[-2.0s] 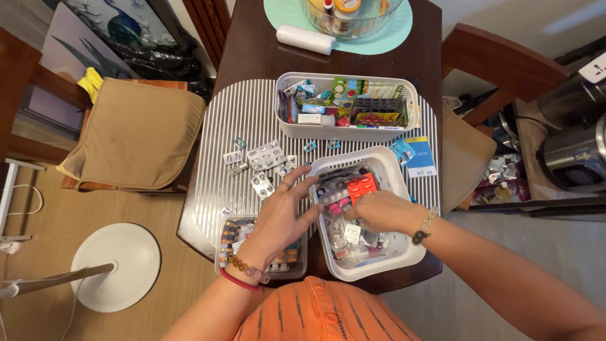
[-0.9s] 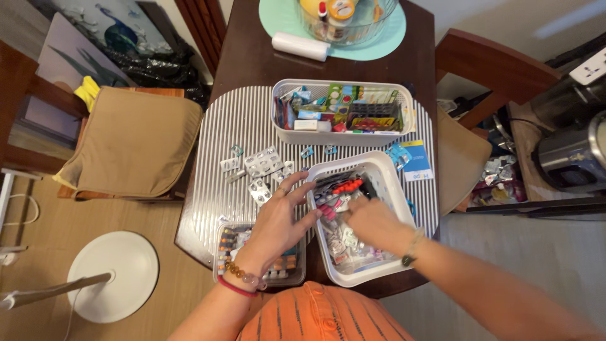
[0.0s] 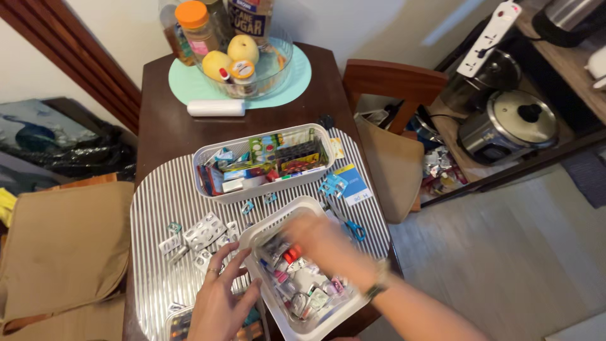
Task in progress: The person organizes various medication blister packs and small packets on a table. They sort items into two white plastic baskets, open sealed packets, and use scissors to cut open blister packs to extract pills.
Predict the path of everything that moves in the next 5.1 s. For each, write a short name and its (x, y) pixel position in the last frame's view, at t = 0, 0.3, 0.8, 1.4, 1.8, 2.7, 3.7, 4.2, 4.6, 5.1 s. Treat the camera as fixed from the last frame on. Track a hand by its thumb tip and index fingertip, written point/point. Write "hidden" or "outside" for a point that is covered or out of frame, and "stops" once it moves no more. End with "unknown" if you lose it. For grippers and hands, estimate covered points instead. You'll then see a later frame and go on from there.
clear plastic tub of blister packs: (216, 326) (216, 326) (216, 326) (216, 326) (216, 326) (216, 326) (211, 339) (213, 334) (213, 333) (217, 340)
light blue blister pack: (332, 185) (330, 188) (346, 186) (244, 216) stops
left hand: (258, 281)/(250, 246) (258, 284)/(252, 248) (258, 284)/(251, 247) (256, 285)/(251, 249) (255, 284)/(252, 249) (169, 284)/(162, 264) outside/(160, 336) outside/(162, 336) outside/(158, 333) outside
right hand: (299, 239)/(289, 233) (339, 199)/(338, 182) (346, 194)/(342, 187) (344, 205)/(344, 198) (333, 220)/(334, 210) (330, 194)/(329, 189) (233, 335)/(226, 331) (217, 318)/(209, 309) (215, 337)/(188, 340) outside

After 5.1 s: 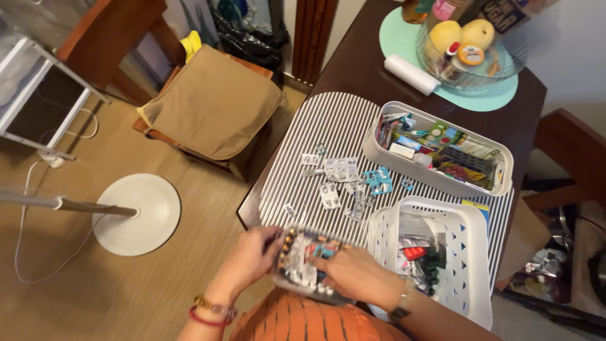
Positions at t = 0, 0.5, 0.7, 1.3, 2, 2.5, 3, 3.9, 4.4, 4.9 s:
clear plastic tub of blister packs: (316, 265) (322, 264) (325, 254) (330, 251) stops
dark blue blister pack: hidden (311, 242) (316, 243) (334, 246) stops
left hand: (284, 239)/(283, 234) (287, 239)/(286, 232) (289, 236)/(289, 228) (325, 174)/(326, 169) (315, 176)/(313, 153) (302, 184)/(305, 175) (289, 186)/(290, 175) (286, 210)/(293, 175) (294, 203)/(293, 175) (294, 187)/(293, 164)
right hand: (327, 282)/(310, 258) (327, 264)/(321, 254) (325, 268)/(318, 262) (414, 169)/(411, 163) (413, 192)/(409, 191) (393, 189)/(382, 189) (362, 236)/(367, 237) (341, 224)/(321, 224) (368, 194)/(366, 194) (398, 174)/(392, 172)

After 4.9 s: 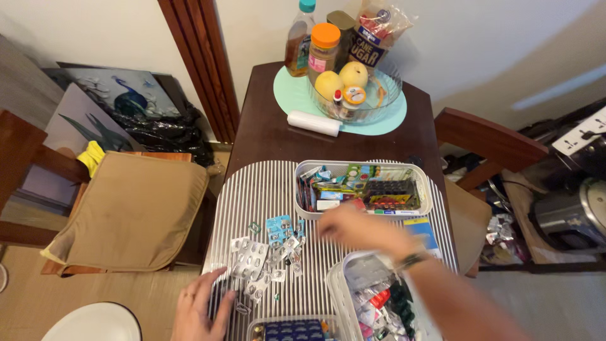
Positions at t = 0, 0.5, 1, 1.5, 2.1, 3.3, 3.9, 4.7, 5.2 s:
long white basket of medicines: (362, 189) (365, 188) (357, 188) (346, 206) (357, 205) stops
teal sachet with yellow picture: hidden hidden hidden hidden (329, 209) (351, 196) (344, 230) (355, 245) (350, 280)
teal and white sachet: hidden hidden hidden hidden (320, 216) (285, 242) (277, 239) (280, 268) (302, 290)
left hand: (231, 293)/(222, 270) (301, 187)/(292, 176) (300, 210)/(291, 203) (315, 248)/(292, 224) (326, 232)/(291, 197) (288, 240)/(298, 237) (281, 253)/(257, 214) (273, 254)/(289, 256) (317, 285)/(316, 273)
right hand: (328, 236)/(321, 235) (424, 199)/(423, 192) (413, 181)/(412, 171) (374, 170)/(371, 154) (338, 193)/(332, 192) (352, 186)/(348, 183) (358, 231)/(350, 206) (366, 243)/(360, 220) (360, 277)/(355, 270)

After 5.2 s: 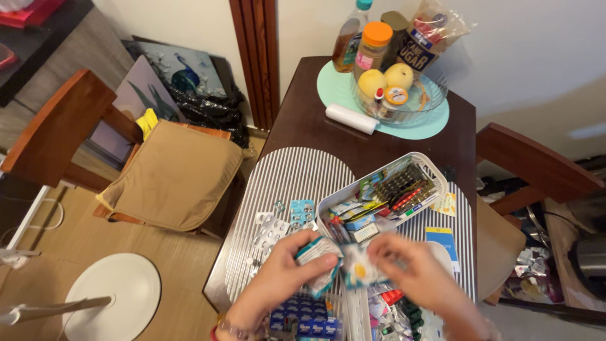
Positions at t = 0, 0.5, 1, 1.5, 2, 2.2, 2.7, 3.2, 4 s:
teal sachet with yellow picture: (364, 265) (339, 234) (336, 255) (354, 267) (434, 224) (450, 223) (437, 224) (359, 257) (305, 314)
teal and white sachet: (318, 262) (331, 262) (329, 283) (337, 294) (410, 240) (422, 239) (415, 243) (360, 285) outside
teal and white sachet with swirl logo: hidden hidden hidden hidden hidden hidden (353, 197) (346, 210) (335, 254)
left hand: (333, 260)/(333, 251) (337, 260)/(341, 247) (325, 251)/(330, 258) (336, 284)/(341, 272) (339, 209)/(333, 206) (340, 209)/(336, 205) (332, 192)/(325, 201) (326, 213)/(330, 209) (312, 252)/(310, 235)
right hand: (374, 264)/(370, 257) (349, 267)/(348, 251) (339, 277)/(349, 265) (346, 282)/(346, 271) (435, 242)/(437, 238) (446, 241)/(452, 239) (437, 238)/(439, 234) (379, 267)/(376, 266) (347, 264)/(342, 245)

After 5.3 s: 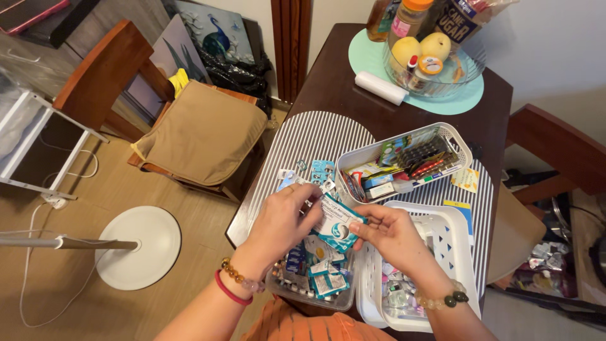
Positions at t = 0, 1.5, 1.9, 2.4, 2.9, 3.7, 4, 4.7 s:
teal and white sachet: (328, 281) (333, 218) (350, 211) (335, 220) (329, 219) (360, 244) (362, 238) (363, 220)
teal and white sachet with swirl logo: (337, 223) (333, 242) (328, 232) (326, 228) (314, 235) (314, 235) (309, 232) (317, 226)
left hand: (321, 204)/(319, 192) (298, 253)/(310, 253) (305, 251)/(307, 239) (303, 243)/(299, 248) (317, 245)/(317, 236) (334, 242)/(323, 218) (328, 238)/(314, 207) (324, 231)/(310, 213)
right hand: (354, 227)/(348, 213) (356, 242)/(347, 239) (356, 236)/(353, 232) (353, 223)/(345, 232) (337, 250)/(342, 251) (354, 244)/(360, 220) (358, 236)/(362, 211) (345, 242)/(355, 215)

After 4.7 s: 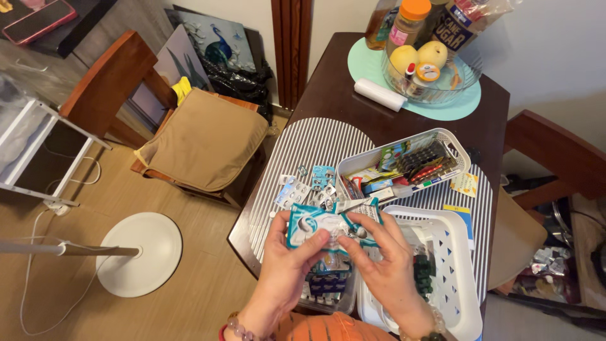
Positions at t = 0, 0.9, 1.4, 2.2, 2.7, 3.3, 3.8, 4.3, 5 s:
teal and white sachet: (360, 222) (346, 239) (365, 221) (353, 217) (343, 254) (376, 219) hidden hidden hidden
teal and white sachet with swirl logo: (316, 228) (350, 260) (342, 245) (343, 247) (331, 256) (363, 221) hidden hidden hidden
left hand: (322, 233)/(309, 216) (348, 277)/(338, 263) (341, 256)/(336, 241) (332, 242)/(331, 236) (320, 233)/(321, 231) (344, 209)/(347, 206) (368, 200)/(338, 161) (365, 199)/(340, 163) (351, 169)/(345, 164)
right hand: (344, 243)/(353, 217) (349, 247)/(345, 243) (356, 242)/(350, 223) (360, 236)/(347, 228) (346, 276)/(343, 230) (378, 222)/(378, 202) (363, 171)/(358, 163) (363, 163)/(354, 155) (373, 151)/(372, 150)

